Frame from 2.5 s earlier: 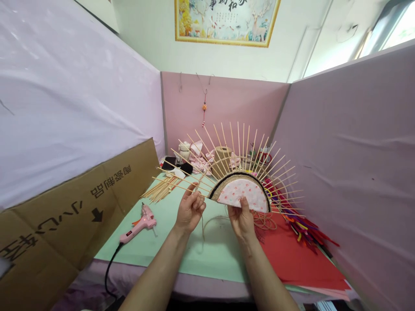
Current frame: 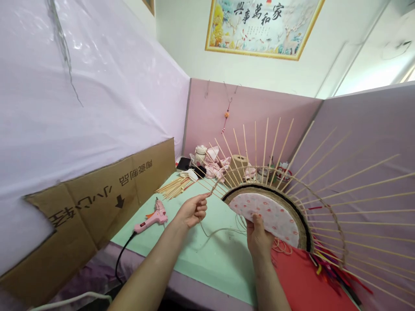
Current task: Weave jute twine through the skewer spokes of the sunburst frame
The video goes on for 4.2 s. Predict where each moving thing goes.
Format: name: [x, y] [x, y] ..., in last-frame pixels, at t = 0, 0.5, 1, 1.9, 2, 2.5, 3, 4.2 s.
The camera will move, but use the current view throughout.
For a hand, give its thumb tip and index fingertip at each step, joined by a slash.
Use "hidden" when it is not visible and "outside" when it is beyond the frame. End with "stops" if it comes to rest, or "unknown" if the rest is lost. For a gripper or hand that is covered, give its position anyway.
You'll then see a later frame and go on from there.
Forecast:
semicircular sunburst frame with skewer spokes: [265, 193] [269, 194] [275, 187] [273, 186] [271, 186] [268, 187] [266, 186] [264, 183]
jute twine strand: [211, 235] [213, 237] [216, 232] [223, 227] [223, 227] [220, 227] [231, 226] [214, 224]
pink hot glue gun: [155, 217] [155, 217] [155, 217] [155, 217] [155, 217] [155, 217] [155, 217] [166, 204]
left hand: [207, 196]/[208, 194] [206, 197]/[212, 195] [215, 192]/[217, 192] [219, 191]/[220, 191] [216, 192]/[219, 192] [216, 201]/[215, 200] [220, 216]/[223, 207] [168, 212]/[174, 210]
right hand: [254, 212]/[264, 209] [257, 216]/[265, 213] [261, 206]/[266, 202] [265, 203]/[272, 200] [263, 203]/[271, 201] [262, 204]/[270, 201] [261, 204]/[269, 200] [262, 199]/[268, 195]

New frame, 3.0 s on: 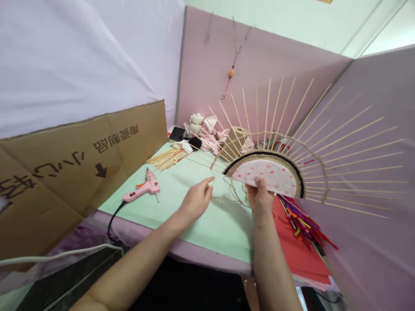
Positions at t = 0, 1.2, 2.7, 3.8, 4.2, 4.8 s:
jute twine strand: [224, 197] [207, 195] [214, 195] [210, 194] [209, 194] [213, 195]
pink hot glue gun: [146, 187] [152, 175] [191, 184] [170, 177] [141, 184] [138, 185]
left hand: [214, 189]/[217, 180] [155, 185]/[163, 182] [198, 192]/[196, 196] [175, 188]/[171, 184] [138, 190]/[131, 183] [209, 176]/[209, 171]

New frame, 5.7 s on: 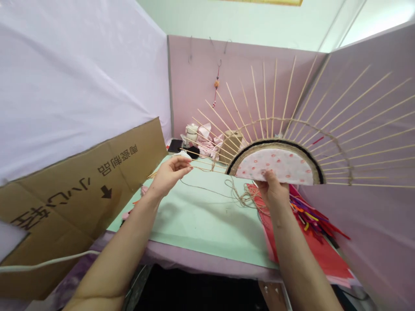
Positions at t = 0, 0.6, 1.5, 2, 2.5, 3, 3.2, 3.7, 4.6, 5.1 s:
semicircular sunburst frame with skewer spokes: [274, 149] [328, 113] [252, 153] [258, 153] [260, 157] [258, 159] [260, 159] [263, 162] stops
jute twine strand: [207, 190] [209, 194] [209, 210] [206, 218] [208, 216] [210, 216] [210, 216] [212, 214] [211, 217] [213, 218]
left hand: [192, 168]/[190, 162] [190, 177]/[186, 175] [206, 183]/[200, 179] [200, 194]/[197, 182] [198, 183]/[195, 179] [201, 179]/[200, 181] [201, 181]/[202, 185] [201, 179]/[204, 181] [202, 180]/[200, 183] [206, 184]/[207, 182]
right hand: [264, 170]/[274, 164] [319, 144]/[330, 138] [260, 166]/[261, 161] [261, 167]/[262, 163] [261, 172]/[264, 167] [260, 175]/[263, 170] [260, 176]/[265, 170] [259, 181]/[264, 177] [256, 178]/[258, 175] [259, 178]/[260, 176]

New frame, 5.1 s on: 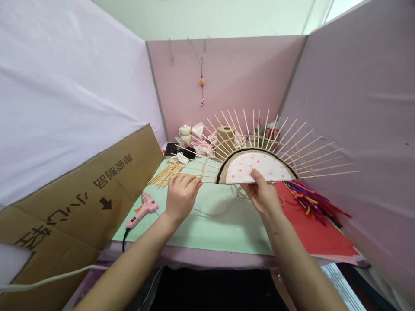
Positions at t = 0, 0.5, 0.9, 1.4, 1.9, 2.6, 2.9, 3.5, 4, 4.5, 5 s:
semicircular sunburst frame with skewer spokes: [253, 156] [254, 156] [253, 156] [253, 159] [253, 160] [248, 160] [247, 161] [247, 161] [247, 161] [245, 165] [248, 165]
jute twine strand: [211, 215] [211, 212] [208, 206] [211, 212] [211, 214] [213, 214] [211, 214] [212, 215] [211, 211] stops
left hand: [200, 183]/[201, 181] [200, 181]/[198, 177] [175, 190]/[168, 185] [196, 185]/[196, 185] [197, 188]/[193, 193] [188, 186]/[199, 188] [195, 185]/[193, 191] [198, 189]/[203, 189] [194, 190]/[194, 188] [190, 184]/[188, 179] [194, 186]/[188, 180]
right hand: [252, 170]/[254, 168] [251, 170]/[253, 169] [253, 169]/[255, 166] [251, 174]/[255, 171] [250, 178]/[253, 174] [245, 177]/[249, 174] [245, 179]/[249, 176] [246, 178]/[250, 173] [246, 179]/[252, 173] [245, 181]/[249, 175] [246, 183]/[251, 176]

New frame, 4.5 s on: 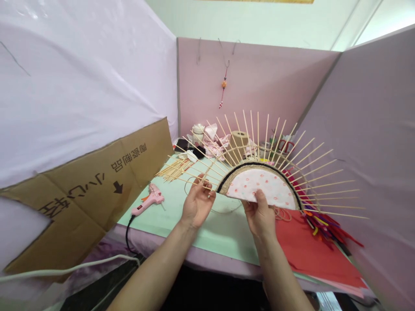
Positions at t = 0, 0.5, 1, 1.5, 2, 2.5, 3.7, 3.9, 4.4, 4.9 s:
jute twine strand: [220, 212] [222, 213] [222, 212] [223, 212] [222, 212] [222, 212] [205, 209] stops
pink hot glue gun: [152, 199] [152, 199] [152, 199] [152, 199] [152, 199] [152, 199] [152, 199] [152, 199] [151, 198] [129, 186]
left hand: [203, 182]/[201, 176] [206, 184]/[200, 177] [203, 180]/[200, 181] [205, 184]/[205, 182] [201, 183]/[199, 182] [204, 184]/[203, 184] [178, 191]/[178, 189] [167, 195]/[166, 189] [154, 204]/[149, 193] [131, 195]/[136, 192]

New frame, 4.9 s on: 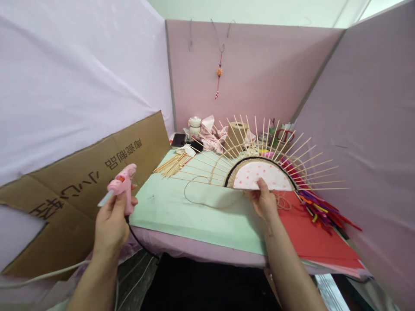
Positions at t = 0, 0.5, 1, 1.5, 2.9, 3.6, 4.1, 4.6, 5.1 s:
semicircular sunburst frame with skewer spokes: [259, 164] [260, 165] [260, 165] [258, 161] [268, 139] [292, 130] [296, 131] [272, 136] [257, 148]
jute twine strand: [206, 205] [209, 206] [207, 205] [211, 207] [210, 185] [214, 189] [215, 192] [219, 192] [207, 158]
pink hot glue gun: [123, 184] [177, 190] [157, 188] [161, 181] [168, 159] [171, 161] [169, 162] [164, 164] [218, 173]
left hand: [127, 192]/[133, 189] [180, 201]/[183, 198] [171, 195]/[170, 194] [189, 190]/[180, 187] [181, 169]/[183, 164] [184, 171]/[185, 165] [185, 172]/[186, 166] [199, 175]/[196, 169] [250, 187]/[243, 178]
right hand: [259, 178]/[259, 175] [260, 178]/[260, 176] [261, 178]/[260, 175] [262, 174]/[262, 170] [273, 151]/[274, 148] [291, 147]/[293, 142] [292, 149]/[296, 146] [267, 154]/[272, 148] [255, 163]/[256, 161]

